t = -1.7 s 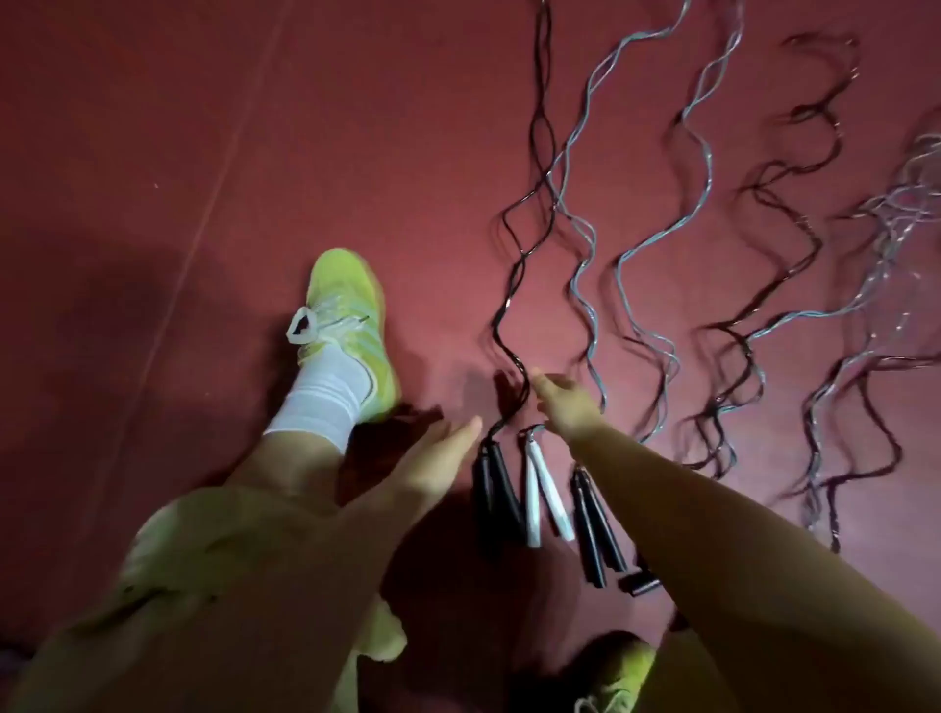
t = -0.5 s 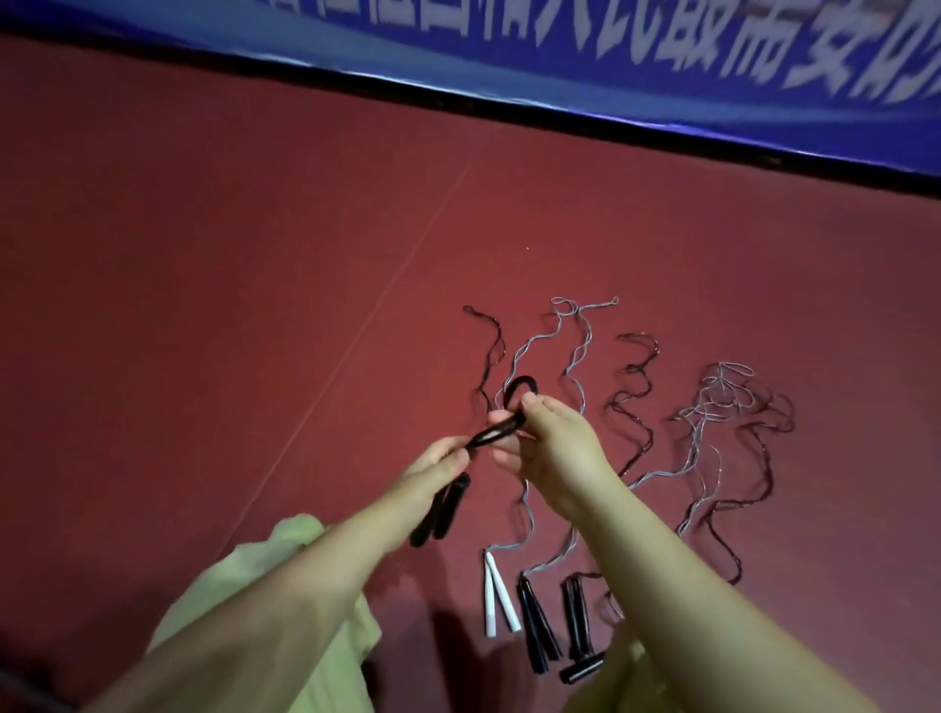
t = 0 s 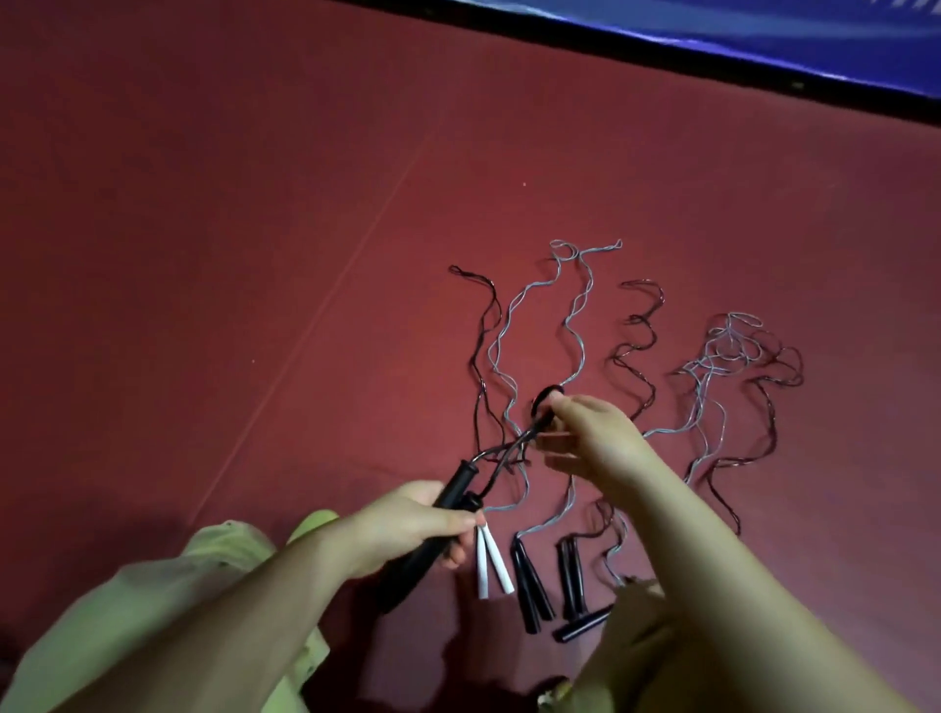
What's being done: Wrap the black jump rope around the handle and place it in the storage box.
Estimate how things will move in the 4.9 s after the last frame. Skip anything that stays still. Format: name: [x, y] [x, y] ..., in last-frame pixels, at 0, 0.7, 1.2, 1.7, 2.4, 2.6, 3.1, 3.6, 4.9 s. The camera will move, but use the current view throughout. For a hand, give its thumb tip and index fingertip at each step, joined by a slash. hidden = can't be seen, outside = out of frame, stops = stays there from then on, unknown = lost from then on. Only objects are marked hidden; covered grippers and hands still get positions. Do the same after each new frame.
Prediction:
black jump rope with thick black handles: [445, 515] [452, 472] [434, 482] [424, 440] [418, 447] [452, 483] [425, 436] [437, 451] [413, 415]
left hand: [481, 526]/[479, 526] [477, 468]/[497, 485] [479, 495]/[487, 515] [447, 437]/[475, 442] [437, 497]/[447, 479] [480, 542]/[494, 523] [463, 427]/[486, 438] [487, 462]/[491, 473] [444, 446]/[470, 419]
right hand: [548, 391]/[540, 412] [503, 419]/[478, 445] [486, 424]/[511, 459] [487, 408]/[482, 444] [460, 470]/[477, 474] [459, 458]/[471, 457] [478, 394]/[461, 406] [495, 384]/[483, 407] [444, 421]/[472, 467]

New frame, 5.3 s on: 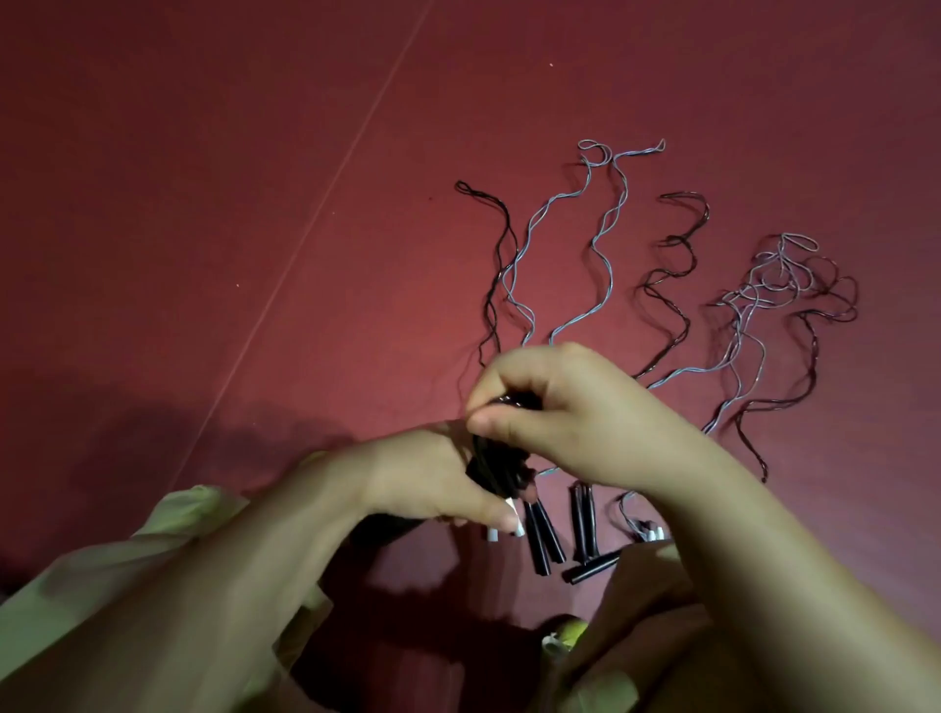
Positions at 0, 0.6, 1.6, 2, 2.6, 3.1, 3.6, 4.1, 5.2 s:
black jump rope with thick black handles: [491, 465] [428, 445] [453, 402] [445, 408] [456, 378] [452, 400] [434, 377] [495, 435] [458, 396]
left hand: [518, 520]/[506, 523] [484, 426]/[495, 409] [494, 409]/[497, 379] [467, 347]/[481, 342] [468, 377]/[466, 386] [457, 345]/[474, 367] [448, 360]/[451, 369] [502, 446]/[487, 444] [498, 395]/[504, 428]
right hand: [468, 418]/[468, 428] [486, 340]/[503, 371] [495, 340]/[495, 370] [477, 342]/[498, 398] [487, 332]/[481, 410] [488, 362]/[489, 392] [510, 419]/[510, 410] [489, 393]/[503, 393] [499, 324]/[498, 375]

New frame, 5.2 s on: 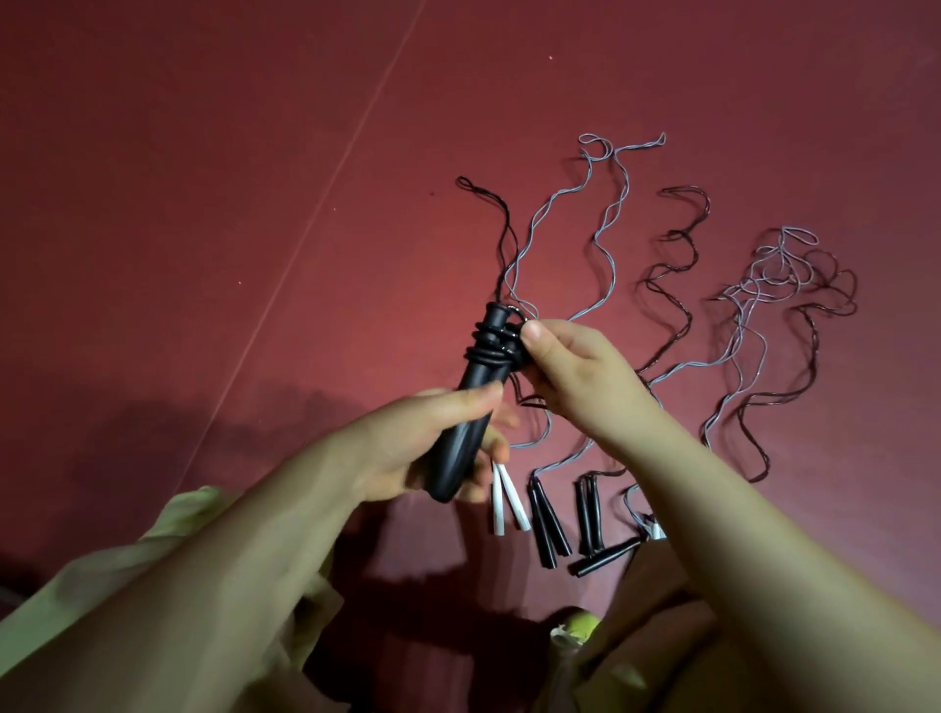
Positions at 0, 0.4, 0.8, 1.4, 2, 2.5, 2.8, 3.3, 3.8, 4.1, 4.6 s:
black jump rope with thick black handles: [475, 393] [474, 376] [472, 392] [484, 383] [482, 380] [487, 384] [498, 397] [483, 387] [475, 381] [487, 386] [478, 372]
left hand: [517, 392]/[522, 424] [497, 393]/[467, 406] [489, 414]/[436, 405] [483, 363]/[505, 418] [493, 399]/[466, 411] [493, 419]/[455, 393] [489, 385]/[509, 438] [489, 378]/[492, 421] [479, 393]/[441, 405] [499, 429]/[469, 409] [462, 331]/[503, 418]
right hand: [516, 321]/[513, 372] [510, 329]/[500, 388] [491, 347]/[489, 403] [512, 325]/[493, 370] [509, 336]/[506, 408] [493, 331]/[505, 399] [519, 331]/[518, 380] [497, 337]/[504, 398] [498, 330]/[490, 408] [500, 338]/[501, 384] [503, 329]/[482, 362]

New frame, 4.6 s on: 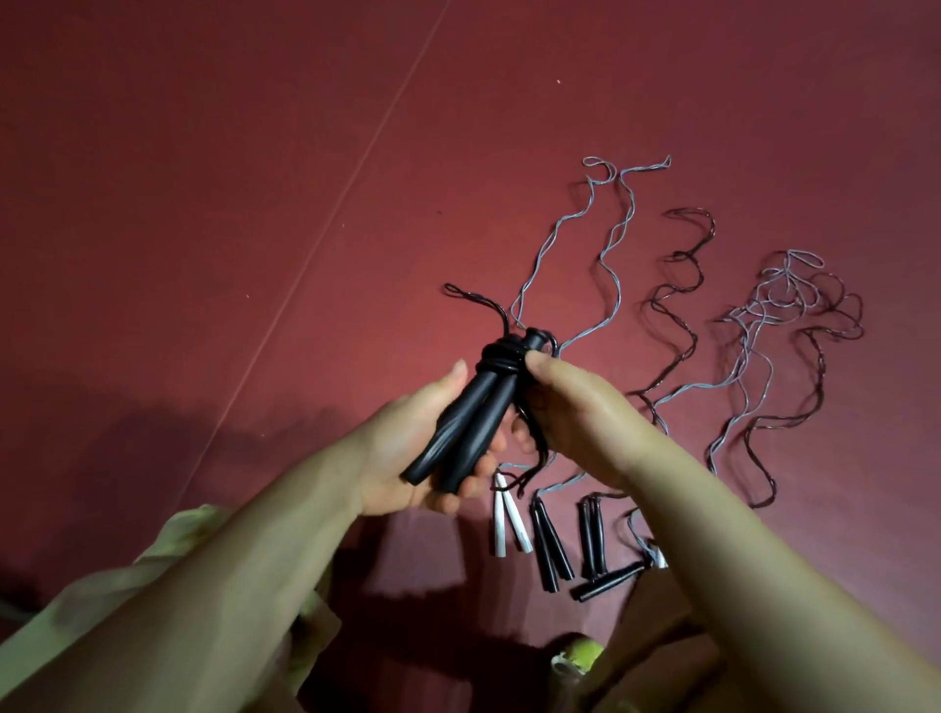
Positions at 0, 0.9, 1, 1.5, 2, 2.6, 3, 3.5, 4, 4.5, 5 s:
black jump rope with thick black handles: [484, 400] [479, 372] [475, 383] [503, 411] [496, 408] [490, 392] [510, 403] [501, 403] [493, 403] [489, 384] [494, 391]
left hand: [469, 358]/[508, 448] [465, 382]/[437, 415] [479, 396]/[449, 399] [508, 389]/[507, 434] [490, 382]/[499, 450] [496, 407]/[455, 417] [509, 402]/[530, 442] unknown
right hand: [509, 357]/[488, 389] [506, 379]/[496, 421] [500, 358]/[493, 423] [522, 369]/[524, 402] [517, 352]/[538, 416] [497, 360]/[503, 426] [519, 360]/[508, 414] [509, 363]/[504, 426] [501, 364]/[533, 433] [519, 351]/[499, 435] [506, 353]/[511, 417]

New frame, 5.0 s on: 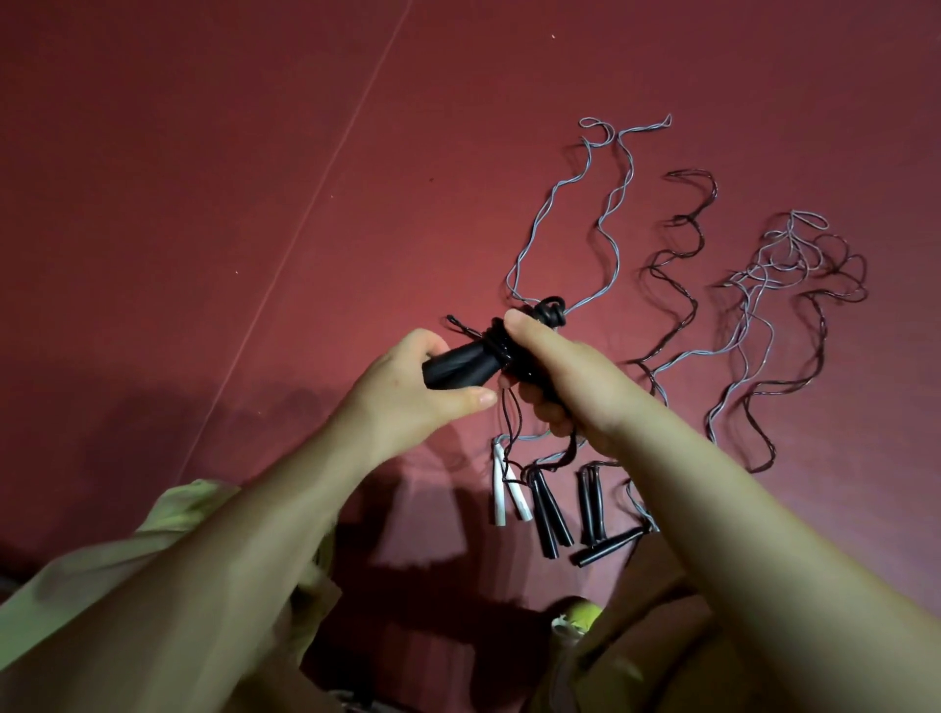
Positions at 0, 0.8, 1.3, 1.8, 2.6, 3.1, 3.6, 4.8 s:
left hand: [500, 392]/[456, 369] [466, 332]/[499, 416] [471, 341]/[466, 401] [497, 381]/[472, 393] [459, 338]/[545, 445] [475, 334]/[514, 416] [490, 356]/[462, 396] [468, 332]/[517, 428]
right hand: [497, 314]/[504, 381] [515, 310]/[517, 398] [511, 313]/[486, 396] [493, 318]/[495, 402] [538, 310]/[473, 406] [524, 308]/[518, 396] [509, 304]/[484, 398] [514, 330]/[502, 358]

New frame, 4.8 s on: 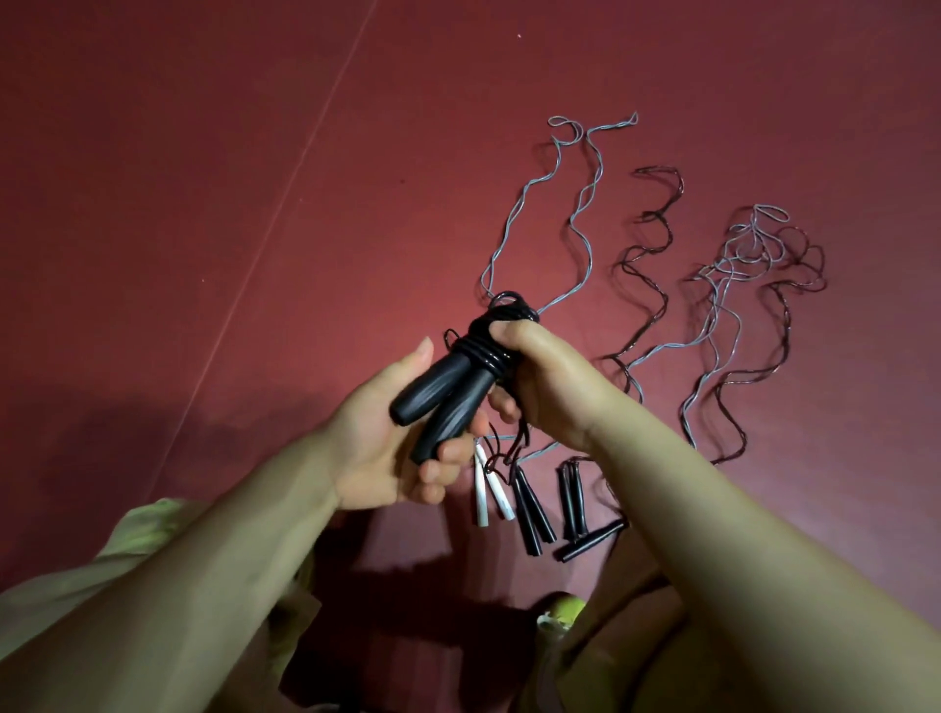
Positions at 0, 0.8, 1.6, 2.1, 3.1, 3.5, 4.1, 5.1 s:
black jump rope with thick black handles: [466, 372] [441, 345] [445, 343] [457, 360] [458, 358] [468, 358] [479, 346] [458, 348]
left hand: [434, 336]/[487, 432] [420, 323]/[453, 400] [424, 340]/[431, 390] [467, 411]/[432, 388] [435, 335]/[472, 420] [458, 358]/[441, 413] [436, 348]/[481, 412] [425, 328]/[472, 416]
right hand: [482, 333]/[472, 361] [479, 319]/[486, 391] [476, 317]/[451, 400] [454, 337]/[469, 381] [483, 319]/[479, 403] [469, 321]/[477, 404] [472, 319]/[491, 366] [476, 315]/[492, 381]

